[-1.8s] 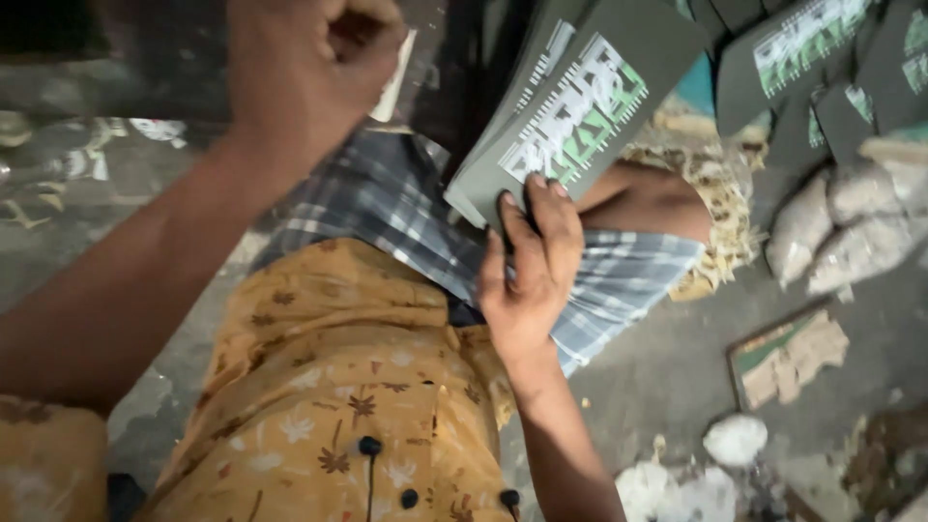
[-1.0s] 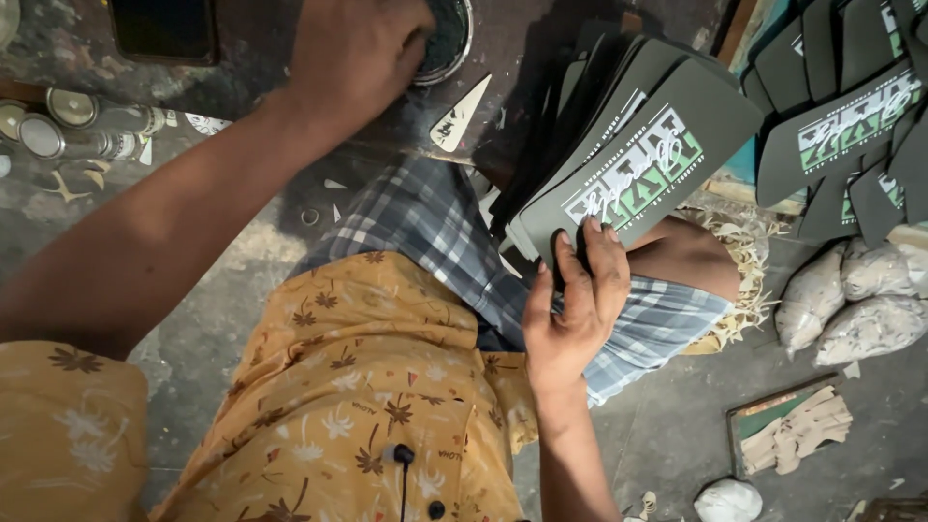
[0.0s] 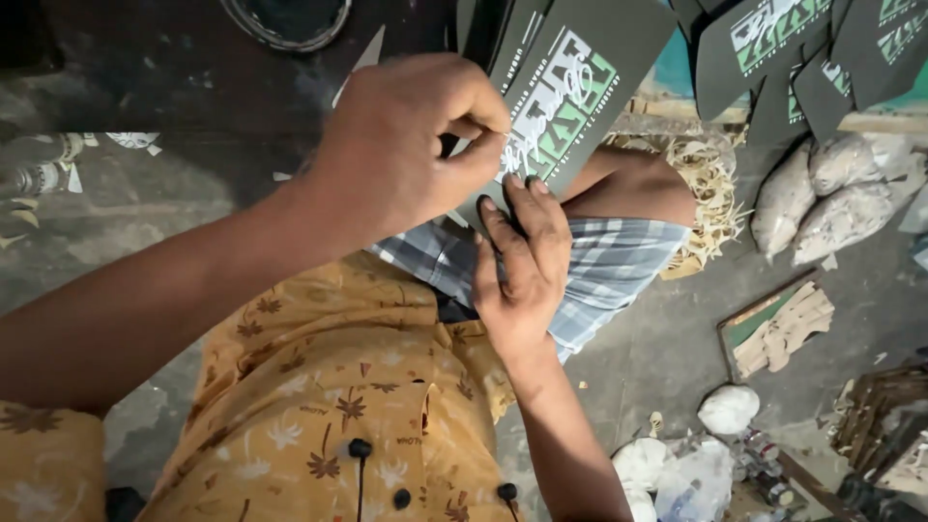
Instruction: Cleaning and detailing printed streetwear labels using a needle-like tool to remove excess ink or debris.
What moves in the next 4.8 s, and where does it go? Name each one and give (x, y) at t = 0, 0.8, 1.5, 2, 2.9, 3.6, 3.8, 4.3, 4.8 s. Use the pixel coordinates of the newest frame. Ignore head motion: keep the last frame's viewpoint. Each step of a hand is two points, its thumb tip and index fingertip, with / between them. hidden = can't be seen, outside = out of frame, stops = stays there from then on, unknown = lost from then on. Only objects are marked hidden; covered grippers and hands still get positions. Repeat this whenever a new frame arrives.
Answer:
thin needle tool: (508, 135) (512, 137) (516, 133) (509, 160) (506, 158) (503, 120) (502, 109) (500, 77) (542, 87)
dark green printed label: (558, 104) (562, 100) (564, 104) (564, 104) (560, 101) (542, 118) stops
left hand: (503, 136)/(489, 124) (497, 133)/(480, 133) (495, 128)/(486, 129) (496, 152)/(487, 155) (495, 154)/(483, 155) (274, 9)/(267, 1) (274, 4)/outside (490, 69)/(482, 61) (519, 84)/(510, 85)
right hand: (486, 239)/(488, 205) (486, 233)/(488, 199) (486, 232)/(487, 199) (486, 233)/(489, 202) (482, 235)/(486, 202) (484, 245)/(481, 214) (483, 243)/(480, 213) (490, 252)/(486, 228) (482, 252)/(481, 231)

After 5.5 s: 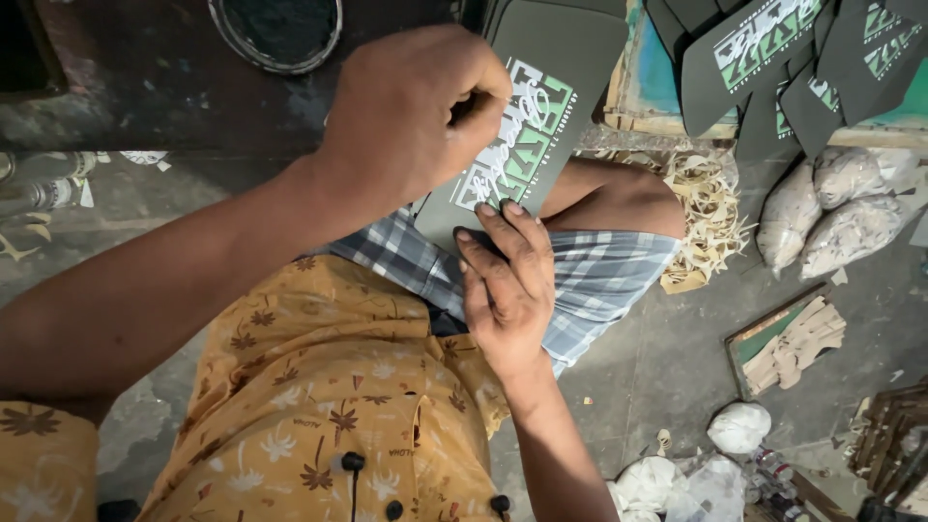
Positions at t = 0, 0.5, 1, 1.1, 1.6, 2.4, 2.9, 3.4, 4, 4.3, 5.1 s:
thin needle tool: (512, 99) (388, 45) outside (336, 35) (553, 89) (556, 86) (498, 28) (392, 80) (505, 82) (508, 85) (486, 70)
dark green printed label: (519, 133) (464, 145) (471, 147) (490, 139) (537, 146) (544, 147) (743, 155) outside outside stops
left hand: (492, 96)/(479, 97) (249, 20)/(248, 4) (268, 12)/(263, 9) (325, 26)/(317, 29) (541, 88)/(531, 83) (542, 87)/(533, 83) (452, 40)/(451, 35) (379, 77)/(369, 74) (495, 87)/(483, 79) (498, 82)/(486, 78) (469, 67)/(463, 59)
right hand: (470, 265)/(464, 240) (470, 270)/(462, 247) (473, 267)/(466, 243) (470, 265)/(466, 239) (465, 265)/(463, 241) (465, 266)/(461, 240) (889, 244)/(883, 198) outside (465, 261)/(490, 213) stops

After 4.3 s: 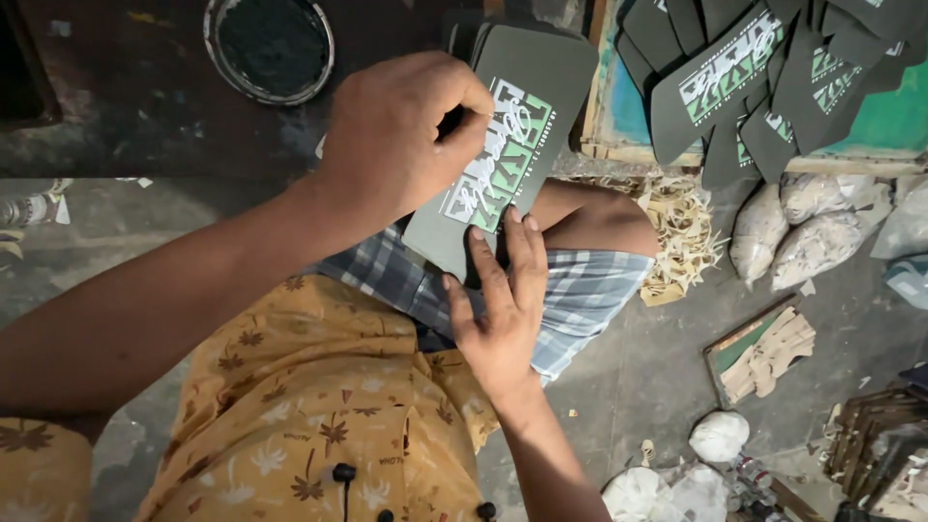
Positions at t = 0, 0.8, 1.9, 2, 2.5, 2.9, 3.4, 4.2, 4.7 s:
thin needle tool: (493, 115) (472, 100) (272, 32) (262, 24) (526, 122) (538, 114) (537, 111) (469, 150) (467, 147)
left hand: (484, 112)/(472, 108) (456, 97)/(451, 90) (258, 35)/(250, 33) (256, 32)/(249, 29) (509, 122)/(503, 118) (524, 114)/(517, 109) (528, 110)/(521, 104) (461, 151)/(448, 144) (460, 152)/(446, 144)
right hand: (453, 279)/(475, 232) (454, 281)/(473, 233) (456, 285)/(459, 250) (463, 286)/(463, 254) (464, 279)/(463, 263) (464, 279)/(463, 264) (462, 276)/(461, 262) (459, 273)/(461, 250) (458, 273)/(461, 250)

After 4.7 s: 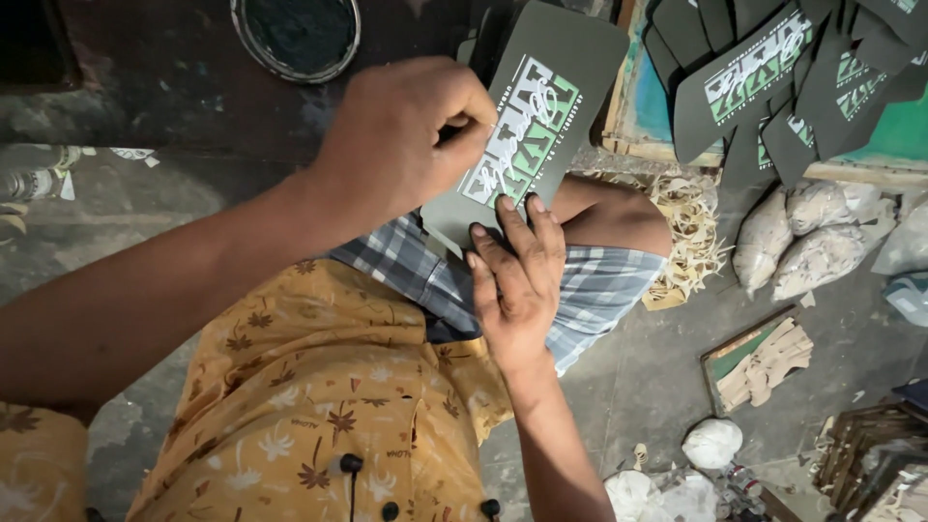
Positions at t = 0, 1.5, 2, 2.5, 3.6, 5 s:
thin needle tool: (494, 126) (457, 120) (493, 127) (492, 127) (436, 67) (491, 134)
left hand: (486, 131)/(473, 122) (443, 114)/(434, 104) (486, 125)/(472, 117) (481, 129)/(468, 125) (412, 71)/(408, 73) (482, 134)/(469, 126)

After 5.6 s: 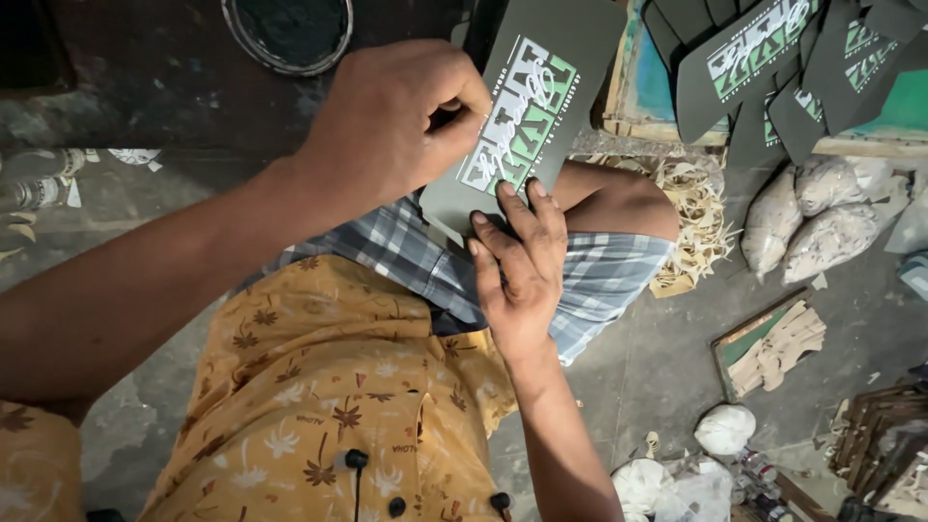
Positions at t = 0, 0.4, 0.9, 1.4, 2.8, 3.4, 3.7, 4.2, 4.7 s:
thin needle tool: (489, 115) (485, 112) (487, 116) (272, 35) (473, 167) (473, 161) (473, 167) (472, 168) (468, 160)
left hand: (483, 112)/(467, 107) (480, 113)/(467, 105) (482, 118)/(463, 115) (255, 38)/(249, 34) (467, 167)/(456, 160) (465, 155)/(451, 161) (467, 166)/(454, 165) (465, 163)/(450, 164) (458, 156)/(447, 160)

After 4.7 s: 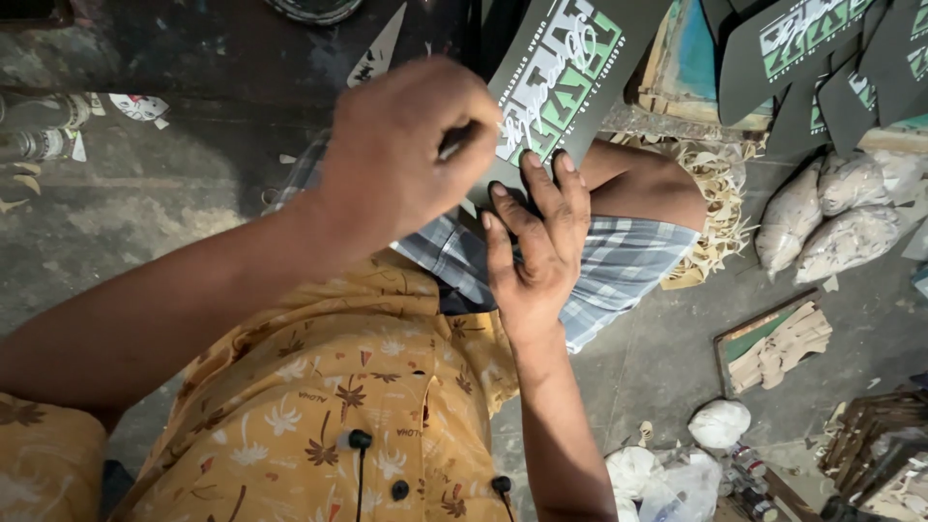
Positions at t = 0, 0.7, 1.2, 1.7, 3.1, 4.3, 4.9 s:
thin needle tool: (500, 128) (507, 113) (507, 112) (502, 110) (311, 66) (339, 95) (333, 106)
dark green printed label: hidden hidden hidden hidden (486, 63) (530, 90) outside
left hand: (489, 123)/(479, 126) (487, 108)/(472, 116) (490, 106)/(474, 115) (490, 103)/(472, 113) (302, 75)/(293, 55) (321, 107)/(310, 87) (321, 111)/(312, 93)
right hand: (489, 217)/(496, 193) (491, 215)/(497, 191) (491, 214)/(497, 190) (488, 216)/(495, 195) (724, 110)/(742, 54) (608, 37)/outside outside

